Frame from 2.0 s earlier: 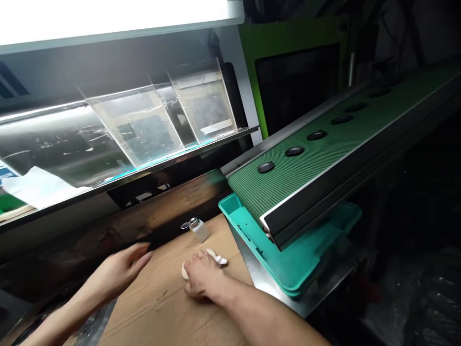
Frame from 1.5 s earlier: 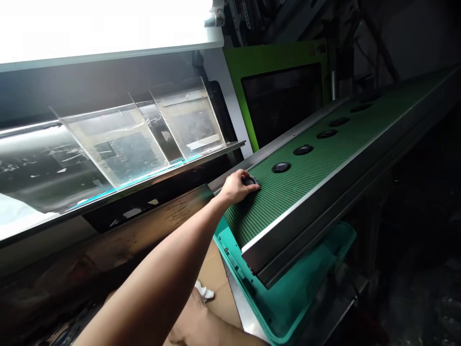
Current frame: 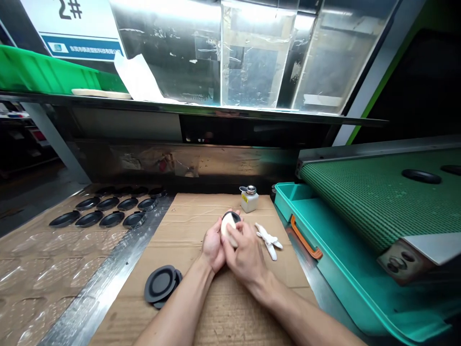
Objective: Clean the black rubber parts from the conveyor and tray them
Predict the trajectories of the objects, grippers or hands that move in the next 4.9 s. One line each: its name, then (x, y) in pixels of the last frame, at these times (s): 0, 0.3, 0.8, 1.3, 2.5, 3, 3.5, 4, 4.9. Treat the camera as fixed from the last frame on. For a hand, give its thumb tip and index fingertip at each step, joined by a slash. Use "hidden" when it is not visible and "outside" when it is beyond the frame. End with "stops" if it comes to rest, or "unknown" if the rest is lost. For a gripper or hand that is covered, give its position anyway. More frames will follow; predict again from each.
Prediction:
black round rubber part: (233, 217) (226, 220) (227, 224) (233, 225) (231, 225) (230, 223) (232, 224) (219, 221) (230, 224)
white half-round wiping pad: (228, 228) (234, 225) (239, 226) (240, 239) (239, 215) (236, 216) (242, 212) (246, 220) (235, 231)
left hand: (225, 217)/(235, 209) (222, 216)/(232, 210) (224, 218)/(232, 211) (230, 219)/(236, 213) (228, 219)/(237, 212) (226, 218)/(237, 211) (227, 219)/(237, 212) (208, 218)/(222, 211) (228, 219)/(234, 214)
right hand: (231, 230)/(229, 219) (237, 229)/(234, 220) (237, 236)/(237, 219) (241, 233)/(238, 231) (241, 220)/(242, 218) (240, 220)/(242, 214) (240, 221)/(244, 216) (249, 219)/(251, 215) (240, 228)/(237, 224)

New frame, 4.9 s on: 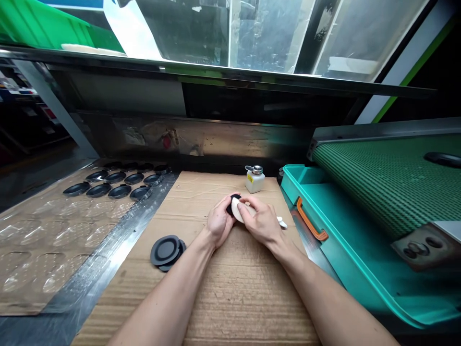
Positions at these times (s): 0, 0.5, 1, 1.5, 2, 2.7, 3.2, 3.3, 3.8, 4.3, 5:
black round rubber part: (233, 203) (233, 202) (233, 198) (231, 200) (232, 201) (215, 196) (238, 207) (238, 198) (226, 198) stops
white half-round wiping pad: (238, 210) (242, 212) (253, 209) (249, 203) (237, 205) (245, 216) (245, 216) (245, 216) (245, 216) (234, 202) (240, 208)
white cloth glove rag: (282, 222) (282, 222) (282, 222) (282, 222) (282, 222) (279, 231) (242, 197) (237, 208) (260, 218) (275, 218) (275, 218)
left hand: (231, 197)/(237, 193) (229, 195)/(235, 191) (242, 207)/(222, 178) (246, 207)/(225, 179) (227, 192)/(240, 190) (205, 190)/(217, 185) (233, 195)/(242, 191) (235, 196)/(244, 192) (219, 192)/(228, 187) (220, 194)/(230, 189) (219, 190)/(228, 191)
right hand: (243, 207)/(240, 203) (245, 204)/(243, 205) (247, 205)/(245, 204) (252, 196)/(252, 197) (241, 203)/(241, 198) (258, 206)/(262, 202) (244, 203)/(241, 203) (239, 209)/(236, 209) (256, 206)/(256, 211) (235, 213)/(233, 201) (239, 216)/(239, 212)

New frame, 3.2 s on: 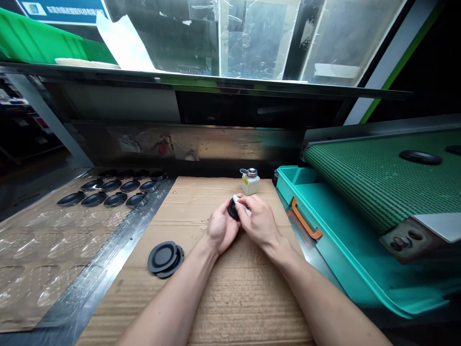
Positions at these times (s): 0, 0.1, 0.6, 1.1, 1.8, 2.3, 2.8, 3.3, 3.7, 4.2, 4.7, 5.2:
black round rubber part: (233, 210) (233, 201) (222, 201) (220, 203) (220, 203) (236, 203) (190, 211) (155, 260) (162, 258) (169, 263) (170, 265) (174, 266)
white half-round wiping pad: (241, 218) (241, 218) (241, 218) (229, 205) (236, 211) stops
white cloth glove rag: (237, 200) (232, 210) (256, 219) (270, 218) stops
stack of black rubber parts: (166, 259) (166, 259) (166, 259) (166, 259) (166, 259) (166, 259) (166, 259) (166, 259) (171, 263) (172, 266) (173, 268) (176, 269)
left hand: (228, 199)/(237, 194) (230, 199)/(239, 194) (214, 195)/(223, 190) (216, 197)/(225, 193) (214, 193)/(223, 195) (246, 212)/(226, 183) (191, 202)/(193, 207) (170, 252)/(166, 246) (175, 268)/(174, 237) (173, 280)/(189, 246) (178, 278)/(185, 247) (180, 277)/(196, 257)
right hand: (239, 205)/(236, 205) (235, 211)/(232, 212) (251, 208)/(251, 212) (230, 216)/(228, 204) (235, 218)/(235, 215) (239, 219)/(239, 218) (233, 222)/(235, 214) stops

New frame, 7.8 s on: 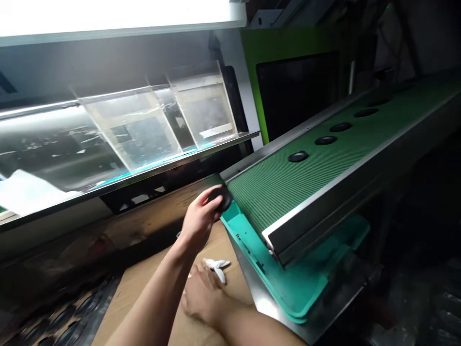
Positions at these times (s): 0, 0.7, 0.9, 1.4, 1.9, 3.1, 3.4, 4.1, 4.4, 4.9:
black round rubber part: (220, 198) (149, 308) (154, 301) (163, 300) (163, 300) (157, 296) (161, 297) (169, 301) stops
white half-round wiping pad: hidden (158, 309) (160, 283) (166, 281) (168, 283) (186, 276) (166, 302) (183, 299) (179, 290) (172, 285)
left hand: (225, 201)/(221, 190) (152, 287)/(163, 285) (154, 286)/(166, 280) (162, 285)/(169, 281) (161, 285)/(172, 278) (151, 292)/(164, 275) (161, 288)/(172, 273) (171, 286)/(181, 277) (169, 285)/(177, 279) (169, 285)/(177, 275)
right hand: (183, 297)/(186, 288) (157, 325)/(151, 307) (159, 306)/(157, 290) (163, 305)/(162, 295) (164, 309)/(163, 298) (186, 282)/(190, 271) (164, 300)/(165, 292) (177, 298)/(177, 296) (176, 294)/(175, 287) (173, 291)/(177, 279)

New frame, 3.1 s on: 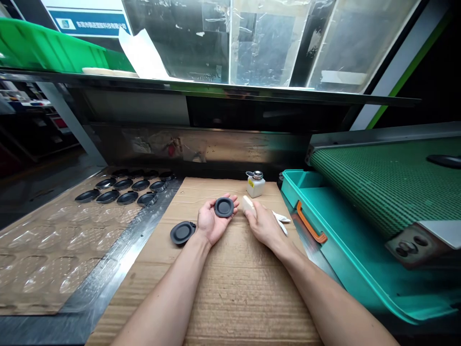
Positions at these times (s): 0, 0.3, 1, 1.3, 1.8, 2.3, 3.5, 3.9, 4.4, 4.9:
black round rubber part: (223, 207) (228, 209) (235, 216) (235, 213) (231, 214) (228, 218) (231, 212) (233, 212) (234, 216) (229, 218)
white half-round wiping pad: (248, 206) (237, 215) (247, 221) (244, 213) (236, 205) (233, 209) (240, 216) (239, 221) (240, 215) (233, 213)
left hand: (219, 201)/(229, 194) (228, 202)/(239, 196) (236, 206)/(247, 204) (233, 204)/(242, 203) (232, 204)/(242, 201) (232, 204)/(242, 202) (231, 202)/(240, 199) (234, 204)/(244, 203) stops
right hand: (249, 211)/(250, 204) (238, 213)/(235, 207) (244, 218)/(239, 216) (243, 214)/(239, 208) (238, 211)/(239, 204) (238, 212)/(239, 206) (241, 212)/(237, 209) (244, 215)/(238, 214) (244, 209)/(240, 204) (240, 208)/(239, 199)

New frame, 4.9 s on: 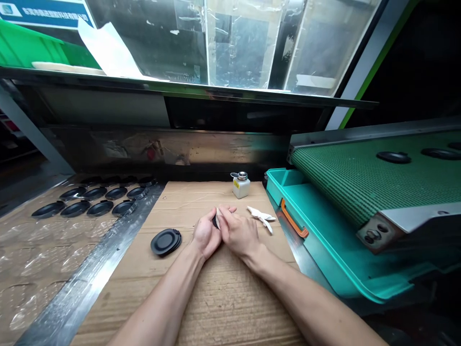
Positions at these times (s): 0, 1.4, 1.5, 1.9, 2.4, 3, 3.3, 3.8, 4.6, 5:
black round rubber part: (215, 221) (222, 209) (223, 209) (216, 198) (213, 208) (220, 207) (225, 212) (222, 204) (222, 207) (223, 209)
white half-round wiping pad: (218, 215) hidden hidden (229, 221) (233, 232) (233, 232) (233, 232) (233, 232) (233, 232) hidden
white cloth glove rag: (261, 217) (261, 217) (261, 217) (261, 217) (237, 202) (219, 211) (233, 200) (229, 218) (235, 201) (229, 214)
left hand: (218, 207)/(229, 203) (230, 216)/(209, 188) (230, 217)/(209, 188) (218, 203)/(214, 192) (207, 201)/(218, 198) (217, 204)/(227, 199) (222, 204)/(232, 200) (220, 204)/(229, 198) (216, 202)/(227, 198) (220, 203)/(230, 198)
right hand: (226, 210)/(225, 200) (235, 213)/(233, 213) (235, 213)/(233, 214) (231, 216)/(230, 217) (241, 206)/(238, 204) (222, 214)/(219, 216) (232, 204)/(230, 206) (220, 218)/(220, 219) (230, 211)/(229, 212) (228, 213)/(226, 215)

